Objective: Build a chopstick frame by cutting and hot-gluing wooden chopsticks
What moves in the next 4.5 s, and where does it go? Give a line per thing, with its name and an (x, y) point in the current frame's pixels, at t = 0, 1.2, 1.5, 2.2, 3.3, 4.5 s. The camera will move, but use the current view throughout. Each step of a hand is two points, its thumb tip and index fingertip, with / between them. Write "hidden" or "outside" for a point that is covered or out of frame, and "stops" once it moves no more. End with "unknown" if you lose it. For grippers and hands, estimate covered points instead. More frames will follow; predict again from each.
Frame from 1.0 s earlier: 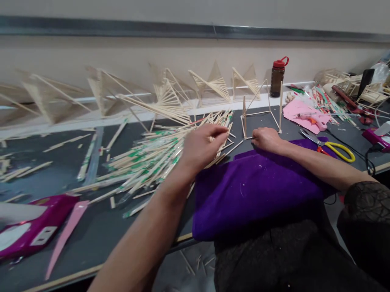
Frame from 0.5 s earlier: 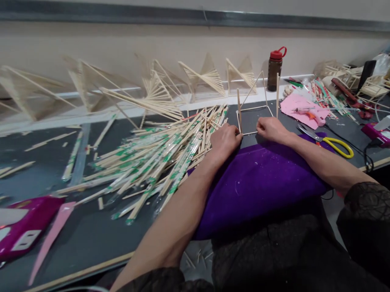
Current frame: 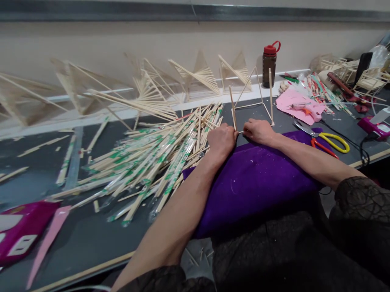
left hand: (237, 132)/(232, 134) (235, 133)/(234, 135) (232, 132)/(234, 133) (226, 137)/(226, 140) (226, 136)/(224, 138) (228, 132)/(226, 135)
right hand: (244, 132)/(245, 132) (255, 130)/(252, 133) (256, 131)/(254, 133) (266, 128)/(259, 129) (321, 67)/(327, 70) (295, 74)/(297, 77)

